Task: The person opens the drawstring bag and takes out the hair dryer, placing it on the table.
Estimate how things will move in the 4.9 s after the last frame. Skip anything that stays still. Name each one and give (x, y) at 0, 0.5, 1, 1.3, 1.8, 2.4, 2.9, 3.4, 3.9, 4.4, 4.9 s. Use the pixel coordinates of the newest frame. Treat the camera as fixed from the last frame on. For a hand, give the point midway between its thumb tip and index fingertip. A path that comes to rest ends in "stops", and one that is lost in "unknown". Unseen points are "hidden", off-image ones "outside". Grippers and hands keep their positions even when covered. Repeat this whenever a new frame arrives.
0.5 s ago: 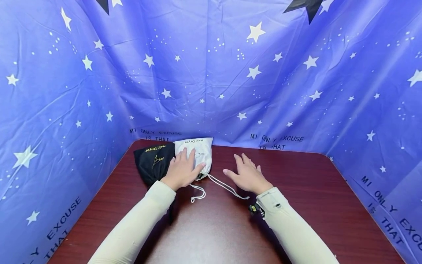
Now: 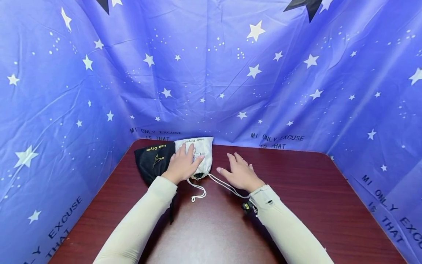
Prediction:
right hand: (228, 161) (224, 161) (219, 161) (216, 160) (211, 158) (207, 158) (207, 162) (208, 163) (209, 165) (211, 167) (213, 169)

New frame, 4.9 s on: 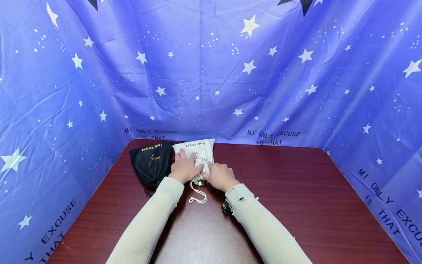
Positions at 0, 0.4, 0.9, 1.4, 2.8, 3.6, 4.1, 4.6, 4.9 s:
white drawstring bag: (198, 158) (199, 160) (200, 162) (201, 164) (206, 170) (208, 171) (212, 174) (216, 177) (218, 179)
left hand: (204, 159) (205, 161) (207, 162) (208, 164) (214, 171) (215, 172) (219, 175) (223, 177) (224, 179)
right hand: (210, 167) (212, 170) (213, 172) (214, 174) (220, 182) (222, 186) (225, 190) (231, 198) (233, 201)

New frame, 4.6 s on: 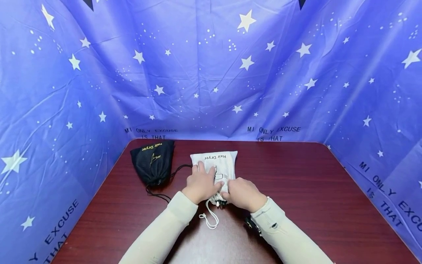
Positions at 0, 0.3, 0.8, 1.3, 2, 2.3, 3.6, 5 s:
left hand: (224, 175) (225, 177) (227, 178) (225, 179) (221, 198) (218, 203) (219, 200) (220, 183)
right hand: (232, 195) (234, 198) (236, 199) (238, 196) (240, 204) (240, 206) (241, 201) (242, 179)

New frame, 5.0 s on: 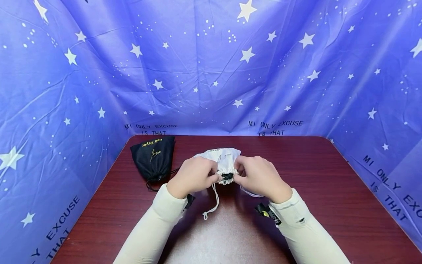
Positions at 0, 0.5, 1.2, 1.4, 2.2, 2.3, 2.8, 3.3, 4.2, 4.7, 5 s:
left hand: (221, 179) (221, 173) (224, 174) (224, 174) (222, 173) (222, 173) (222, 171) (220, 169) (218, 169) stops
right hand: (243, 175) (236, 168) (237, 171) (237, 171) (239, 172) (239, 171) (240, 170) (240, 169) (242, 168) stops

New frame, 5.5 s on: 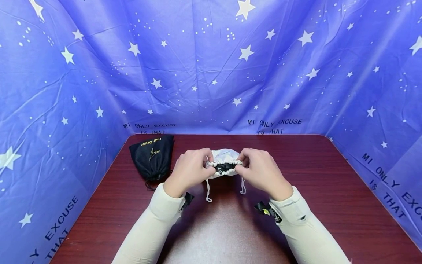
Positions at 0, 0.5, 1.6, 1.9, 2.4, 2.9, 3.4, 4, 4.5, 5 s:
right hand: (244, 166) (245, 165) (247, 164) (247, 164) (248, 164) (249, 164) (251, 163) stops

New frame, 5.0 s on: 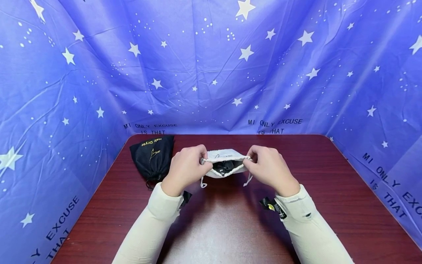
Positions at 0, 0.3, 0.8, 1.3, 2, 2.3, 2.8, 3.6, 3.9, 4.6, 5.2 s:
right hand: (253, 162) (253, 161) (255, 161) (255, 160) (257, 160) (259, 160) (259, 160) (260, 159) stops

